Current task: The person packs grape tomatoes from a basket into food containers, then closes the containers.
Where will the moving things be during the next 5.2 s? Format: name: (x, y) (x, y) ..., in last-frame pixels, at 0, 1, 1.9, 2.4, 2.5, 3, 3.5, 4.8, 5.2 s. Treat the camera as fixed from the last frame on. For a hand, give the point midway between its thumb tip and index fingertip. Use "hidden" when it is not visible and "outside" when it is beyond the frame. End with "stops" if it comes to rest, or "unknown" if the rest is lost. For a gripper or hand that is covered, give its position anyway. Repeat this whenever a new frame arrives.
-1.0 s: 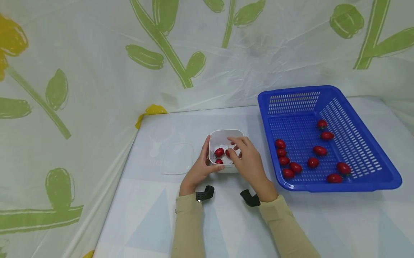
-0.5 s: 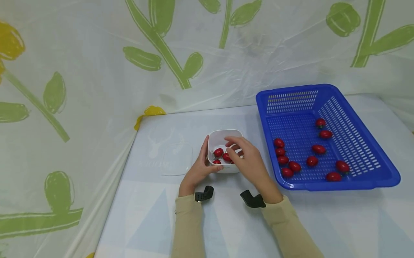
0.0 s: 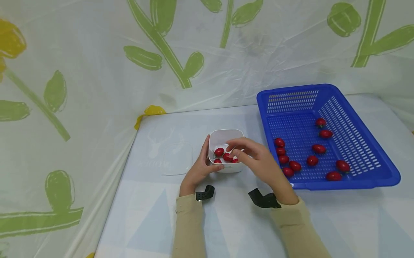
red grape tomato: (279, 143) (279, 143) (279, 143) (279, 143) (279, 143) (279, 143) (279, 143) (288, 132) (284, 129)
right hand: (230, 148) (273, 141) (278, 141) (283, 141) (283, 141) (282, 141) (279, 145) (287, 133) (281, 130)

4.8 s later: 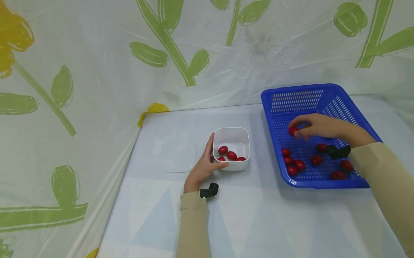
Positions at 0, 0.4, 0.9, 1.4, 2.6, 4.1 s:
red grape tomato: (293, 130) (290, 127) (282, 123) (264, 131) (239, 142) (239, 147)
right hand: (292, 132) (287, 129) (280, 123) (263, 130) (237, 141) (237, 145)

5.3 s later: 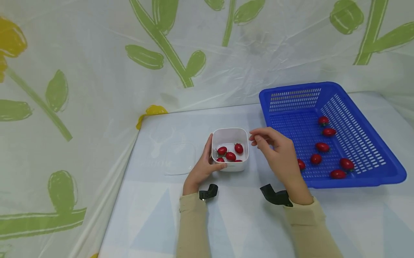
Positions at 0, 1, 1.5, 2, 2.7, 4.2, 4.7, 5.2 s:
red grape tomato: (329, 132) (329, 132) hidden hidden (328, 133) (297, 123) (282, 124) (264, 129)
right hand: (253, 135) (283, 135) (305, 125) (320, 125) (319, 137) (292, 124) (278, 124) (262, 129)

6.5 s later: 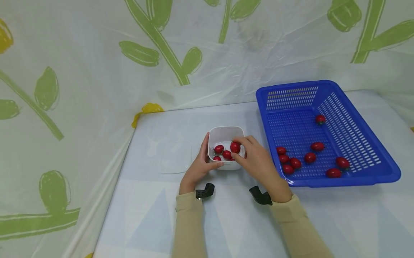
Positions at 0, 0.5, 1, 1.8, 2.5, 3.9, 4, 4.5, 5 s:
red grape tomato: (235, 147) (237, 151) (239, 153) stops
right hand: (232, 148) (233, 148) (232, 148) (236, 146) (277, 133) (319, 115) (318, 115) (314, 120) (313, 129)

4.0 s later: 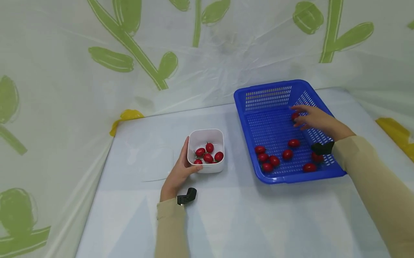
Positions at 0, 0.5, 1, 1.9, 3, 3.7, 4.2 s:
red grape tomato: (296, 117) (295, 118) (292, 123) (281, 123) (229, 130) (214, 140) (213, 143)
left hand: (194, 151) (194, 151) (194, 151) (194, 151) (188, 147) stops
right hand: (293, 113) (290, 118) (290, 127) (277, 125) (227, 130) (211, 138) (209, 143)

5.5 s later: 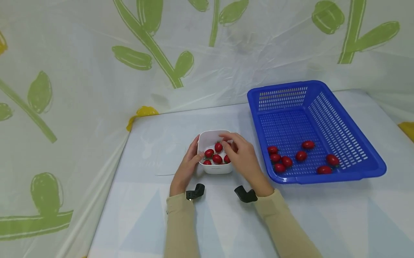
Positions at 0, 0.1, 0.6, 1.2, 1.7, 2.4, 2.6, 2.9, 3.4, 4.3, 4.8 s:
red grape tomato: (308, 145) (308, 145) (308, 145) (308, 145) (308, 145) (308, 145) (308, 145) (308, 148) (308, 148) (298, 135) (284, 132)
right hand: (220, 139) (219, 140) (228, 145) (257, 138) (285, 141) (305, 141) (307, 143) (307, 147) (306, 150) (296, 136) (282, 134)

